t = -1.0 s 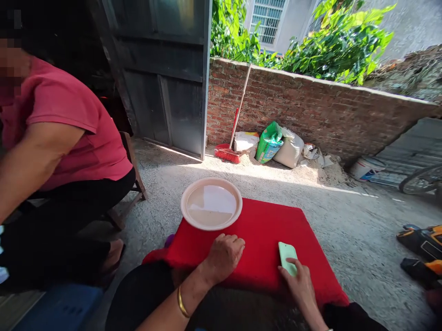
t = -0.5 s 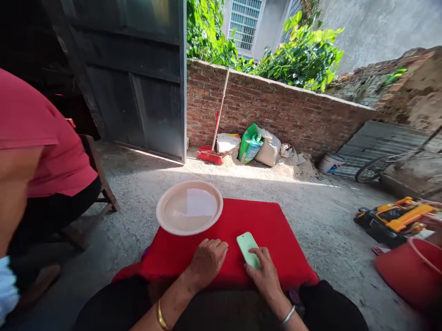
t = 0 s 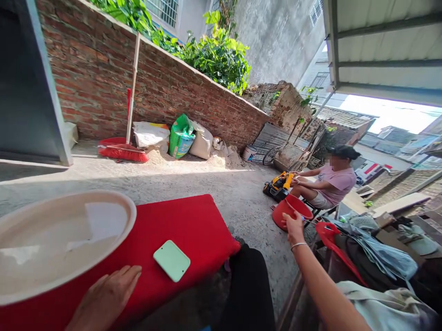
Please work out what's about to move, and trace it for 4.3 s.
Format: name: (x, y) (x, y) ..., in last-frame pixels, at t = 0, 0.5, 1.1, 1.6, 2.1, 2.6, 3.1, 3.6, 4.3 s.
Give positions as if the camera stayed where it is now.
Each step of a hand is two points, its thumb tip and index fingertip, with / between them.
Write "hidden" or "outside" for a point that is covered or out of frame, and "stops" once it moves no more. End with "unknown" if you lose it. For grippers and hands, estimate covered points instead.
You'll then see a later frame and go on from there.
light green rectangular scrub brush: (172, 260) (172, 260) (168, 256) (232, 234) (224, 230) (179, 258) (111, 322) outside (125, 289)
left hand: (129, 280)/(139, 276) (132, 275)/(138, 277) (130, 315)/(141, 265) (129, 318)/(141, 265) (119, 308)/(134, 272) (122, 272)/(131, 269) (106, 265)/(116, 263) (171, 273)/(179, 261) outside/(7, 257)

